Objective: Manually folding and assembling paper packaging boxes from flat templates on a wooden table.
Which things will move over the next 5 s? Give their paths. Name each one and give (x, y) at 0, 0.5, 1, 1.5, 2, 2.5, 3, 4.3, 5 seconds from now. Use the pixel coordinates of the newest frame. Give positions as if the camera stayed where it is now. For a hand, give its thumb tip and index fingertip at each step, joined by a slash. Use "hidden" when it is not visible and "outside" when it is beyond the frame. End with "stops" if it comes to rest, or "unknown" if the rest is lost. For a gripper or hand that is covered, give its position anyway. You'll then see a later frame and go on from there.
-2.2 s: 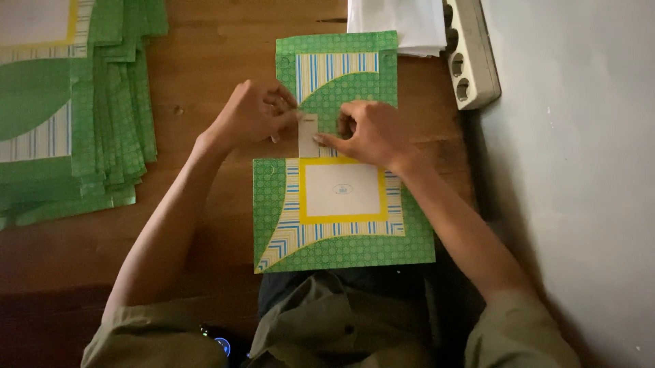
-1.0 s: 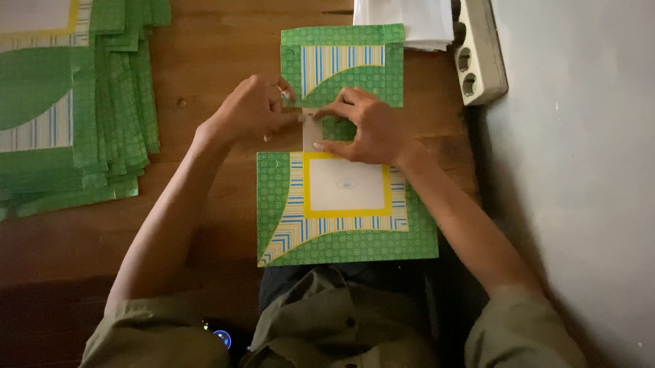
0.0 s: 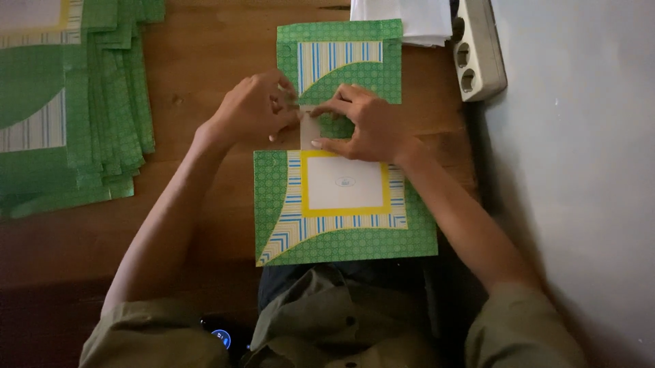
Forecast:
green patterned cardboard box template: (344, 147) (343, 149) (344, 147) (344, 148) (344, 147) (344, 148) (344, 145) (335, 91) (332, 24)
left hand: (295, 118)/(289, 95) (296, 116)/(291, 95) (298, 145)/(297, 100) (292, 107)/(290, 92) (302, 139)/(294, 102) (301, 136)/(296, 104) (321, 110)/(297, 106) (265, 54)/(261, 44) (273, 104)/(283, 117)
right hand: (314, 143)/(315, 116) (315, 144)/(315, 116) (315, 142)/(315, 117) (314, 141)/(317, 116) (316, 143)/(317, 116) (314, 142)/(317, 116) (356, 114)/(336, 99) (420, 65)/(424, 75) (443, 30)/(438, 25)

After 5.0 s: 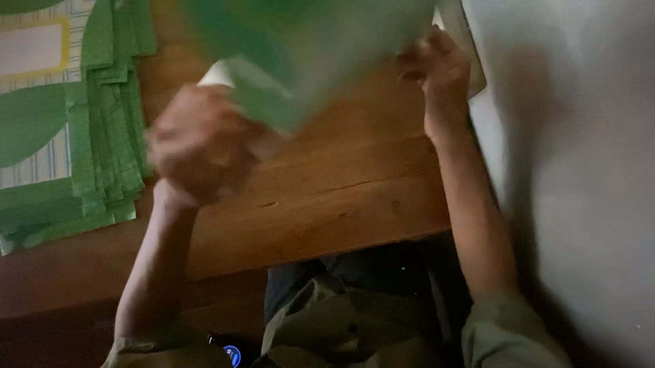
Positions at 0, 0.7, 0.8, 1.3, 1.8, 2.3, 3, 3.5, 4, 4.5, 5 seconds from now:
green patterned cardboard box template: (302, 46) (331, 162) (331, 161) (333, 159) (331, 160) (331, 162) (328, 171) (324, 175) (313, 181) (316, 174) (316, 176)
left hand: (249, 124)/(261, 135) (320, 204)/(331, 190) (322, 202)/(338, 180) (329, 197)/(345, 156) (326, 213)/(347, 153) (328, 216)/(346, 154) (321, 211)/(335, 165) (326, 182)/(310, 115) (315, 187)/(297, 94) (327, 172)/(332, 90) (323, 163)/(335, 124)
right hand: (412, 41)/(407, 36) (391, 121)/(389, 119) (387, 130)/(388, 120) (380, 151)/(382, 127) (362, 157)/(384, 128) (367, 151)/(388, 134) (384, 149)/(386, 127) (364, 112)/(371, 104) (321, 125)/(324, 133) (333, 119)/(339, 117) (347, 109)/(336, 91)

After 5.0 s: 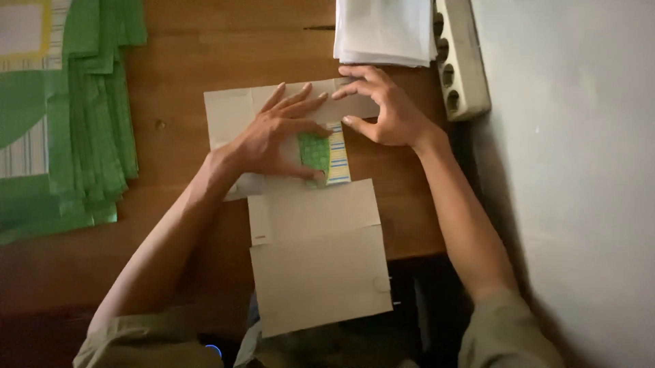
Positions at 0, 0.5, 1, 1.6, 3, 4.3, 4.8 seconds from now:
left hand: (318, 175)/(333, 135) (330, 171)/(330, 133) (330, 173)/(332, 137) (329, 173)/(332, 136) (331, 175)/(326, 129) (331, 175)/(321, 134) (331, 175)/(320, 134)
right hand: (347, 120)/(336, 101) (332, 129)/(328, 99) (337, 123)/(327, 99) (338, 157)/(325, 95) (336, 132)/(324, 94) (339, 171)/(326, 90) (338, 130)/(325, 93)

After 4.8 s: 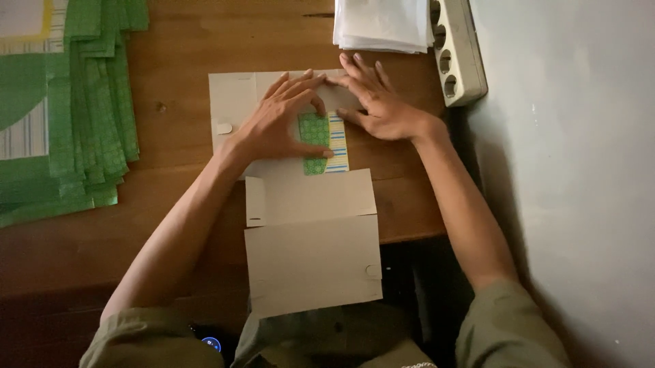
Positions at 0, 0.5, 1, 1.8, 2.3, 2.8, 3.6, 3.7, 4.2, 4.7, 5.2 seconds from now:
left hand: (330, 157)/(319, 117) (331, 157)/(319, 119) (320, 132)/(319, 99) (261, 107)/(227, 80) (252, 120)/(219, 145) (267, 116)/(279, 144) (267, 125)/(263, 122) (265, 125)/(258, 116) (274, 166)/(267, 103) (280, 187)/(273, 92) (268, 154)/(270, 97)
right hand: (337, 113)/(324, 77) (339, 152)/(324, 75) (336, 139)/(324, 78) (322, 143)/(287, 111) (323, 138)/(292, 107) (326, 136)/(293, 102) (303, 142)/(293, 105) stops

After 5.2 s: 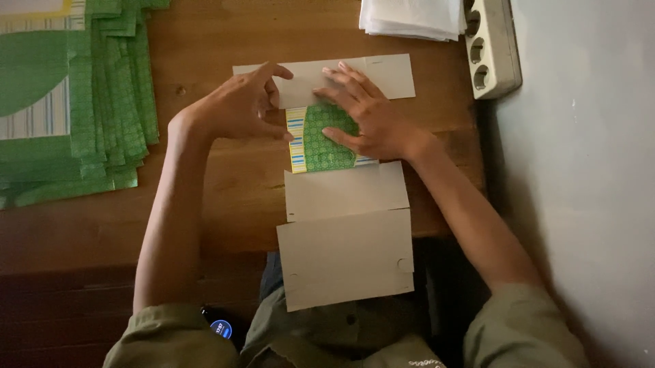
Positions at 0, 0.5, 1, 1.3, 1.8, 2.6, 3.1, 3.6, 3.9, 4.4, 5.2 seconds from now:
green patterned cardboard box template: (341, 168) (341, 168) (340, 168) (341, 168) (341, 168) (341, 168) (341, 168) (342, 169) (347, 193) (321, 157) (316, 161)
left hand: (288, 142)/(292, 83) (288, 119)/(294, 81) (295, 164)/(298, 69) (298, 154)/(302, 75) (278, 106)/(295, 76) (296, 166)/(299, 71) (291, 127)/(304, 82) (293, 130)/(293, 101) (278, 81)/(285, 49) (236, 19)/(279, 29) (223, 83)/(221, 132)
right hand: (325, 131)/(315, 92) (325, 132)/(315, 92) (326, 131)/(315, 95) (324, 132)/(315, 92) (325, 131)/(315, 91) (325, 131)/(316, 93) (326, 131)/(316, 94) (317, 149)/(339, 144) (320, 160)/(344, 168) (437, 90)/(409, 71) (393, 109)/(405, 129)

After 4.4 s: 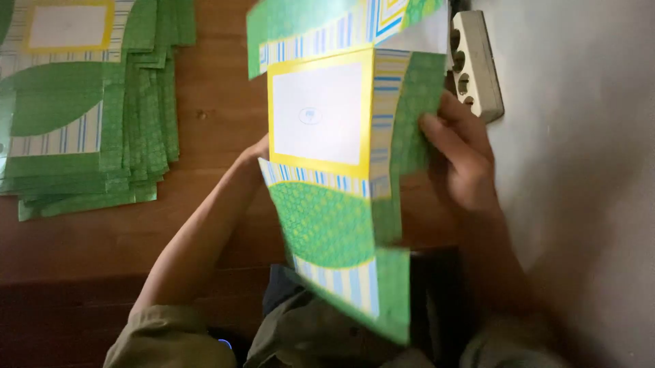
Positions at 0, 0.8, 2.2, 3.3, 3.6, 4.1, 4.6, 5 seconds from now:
left hand: (258, 58)/(292, 66) (244, 110)/(240, 151) (338, 151)/(336, 136) stops
right hand: (425, 117)/(403, 101) (390, 134)/(401, 151) (356, 119)/(362, 111) (358, 177)/(347, 91) (355, 161)/(347, 91) (353, 141)/(346, 94) (355, 113)/(348, 97) (351, 126)/(346, 96)

